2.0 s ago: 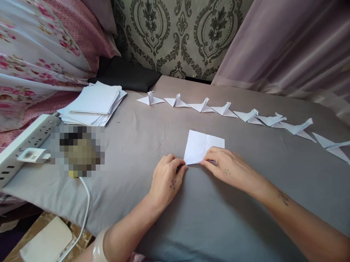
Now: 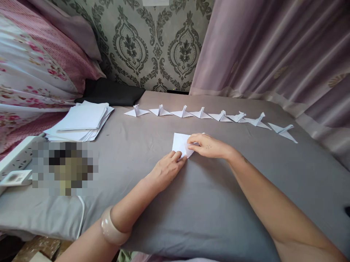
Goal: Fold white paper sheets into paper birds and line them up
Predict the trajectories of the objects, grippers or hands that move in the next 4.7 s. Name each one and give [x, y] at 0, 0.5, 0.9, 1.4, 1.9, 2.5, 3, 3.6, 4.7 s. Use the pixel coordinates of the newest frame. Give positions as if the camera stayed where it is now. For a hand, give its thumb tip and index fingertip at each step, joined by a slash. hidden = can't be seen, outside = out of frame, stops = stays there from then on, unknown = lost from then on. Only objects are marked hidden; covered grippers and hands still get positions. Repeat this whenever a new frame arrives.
left hand: [175, 167]/[187, 159] [174, 165]/[186, 163] [178, 166]/[187, 160] [175, 166]/[187, 159] [174, 165]/[188, 158] [171, 166]/[186, 160] [177, 161]/[176, 151] [178, 156]/[175, 161] [173, 159]/[173, 161]
right hand: [189, 146]/[190, 151] [199, 153]/[196, 157] [205, 156]/[198, 160] [208, 153]/[202, 150] [196, 164]/[189, 158] [196, 167]/[189, 159] [198, 167]/[191, 159] [201, 165]/[191, 160] [191, 171]/[183, 159]

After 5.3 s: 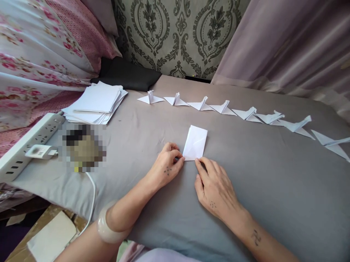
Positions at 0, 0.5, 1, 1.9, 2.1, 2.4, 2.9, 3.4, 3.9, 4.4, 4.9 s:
white paper sheet with creases: [195, 143] [194, 144] [191, 144] [195, 145] [197, 148] [198, 146] [199, 146] [211, 150] [202, 149] [196, 144] [193, 146]
left hand: [184, 158]/[183, 163] [182, 158]/[182, 162] [172, 153]/[173, 157] [174, 153]/[173, 156] [177, 154]/[176, 156] [181, 154]/[183, 155] [188, 148]/[192, 150] [196, 163]/[209, 155] [189, 161]/[204, 161] [195, 157]/[203, 157] [199, 166]/[203, 165]
right hand: [200, 175]/[195, 160] [194, 177]/[189, 159] [184, 177]/[183, 160] [196, 175]/[194, 163] [206, 174]/[200, 163] [211, 174]/[202, 161] [225, 172]/[216, 158] [217, 165]/[220, 153] [221, 156]/[219, 148] [227, 158]/[224, 148] [218, 175]/[206, 167]

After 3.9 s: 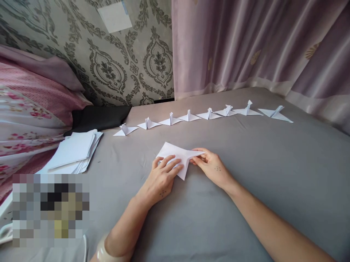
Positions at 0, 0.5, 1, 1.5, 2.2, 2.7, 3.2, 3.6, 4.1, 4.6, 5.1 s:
white paper sheet with creases: [177, 158] [169, 157] [169, 159] [172, 157] stops
left hand: [169, 174]/[183, 168] [172, 168]/[180, 165] [180, 175]/[184, 172] [183, 171]/[184, 172] [182, 165]/[183, 170] [184, 164]/[183, 170] [181, 165]/[183, 171] [170, 165]/[169, 167] [168, 162]/[164, 167] [169, 160]/[160, 165] [167, 163]/[160, 165]
right hand: [193, 157]/[191, 151] [197, 158]/[193, 150] [197, 176]/[186, 173] [205, 174]/[196, 174] [199, 168]/[197, 171] [201, 167]/[199, 169] [199, 172]/[189, 170] [191, 177]/[186, 173] [187, 178]/[184, 167] [185, 177]/[182, 166] [183, 178]/[180, 166]

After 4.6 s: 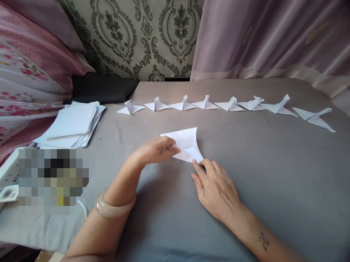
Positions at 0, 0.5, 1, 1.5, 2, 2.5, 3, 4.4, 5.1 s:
white paper sheet with creases: [183, 146] [181, 146] [186, 149] [180, 151] [178, 149] [175, 149] [173, 150] [179, 149] [173, 150]
left hand: [178, 152]/[168, 155] [175, 154]/[168, 155] [174, 158]/[176, 159] [145, 171]/[156, 166] [159, 173]/[162, 172] [159, 167]/[160, 171] [152, 170]/[157, 168] [177, 177]/[180, 162] [174, 179]/[177, 167]
right hand: [194, 174]/[192, 160] [192, 174]/[189, 159] [201, 171]/[197, 162] [183, 173]/[180, 173] [176, 166]/[179, 170] [174, 161]/[180, 165] [173, 162]/[178, 164] [193, 164]/[187, 159] [191, 168]/[186, 152]

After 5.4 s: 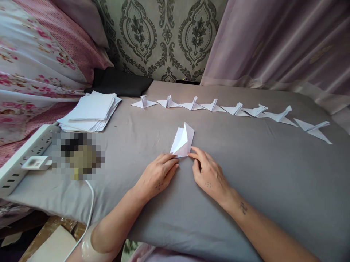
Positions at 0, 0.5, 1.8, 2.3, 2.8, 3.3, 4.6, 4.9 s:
white paper sheet with creases: [183, 141] [183, 142] [180, 142] [181, 141] [180, 142] [183, 142] [195, 144] [194, 140]
left hand: [176, 166]/[180, 162] [172, 157]/[173, 155] [168, 156]/[169, 156] [169, 156]/[170, 159] [166, 151]/[168, 152] [168, 147]/[176, 147] [173, 155]/[191, 152] [190, 155]/[197, 156]
right hand: [198, 162]/[190, 148] [193, 166]/[184, 156] [183, 169]/[180, 159] [179, 170]/[177, 158] [166, 176]/[172, 157] [184, 170]/[187, 164] [210, 157]/[201, 151] [215, 153]/[204, 144]

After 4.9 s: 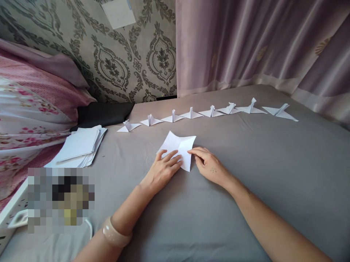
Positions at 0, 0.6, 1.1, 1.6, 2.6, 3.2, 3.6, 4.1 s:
left hand: [176, 165]/[183, 164] [185, 165]/[186, 167] [186, 163]/[185, 166] [183, 162]/[186, 166] [184, 162]/[185, 166] [183, 163]/[185, 167] [174, 159]/[174, 159] [169, 153]/[164, 158]
right hand: [198, 157]/[186, 152] [204, 169]/[194, 169] [199, 164]/[198, 169] [205, 166]/[200, 167] [208, 182]/[194, 165] [204, 170]/[193, 166] [197, 174]/[186, 167] [188, 175]/[185, 164]

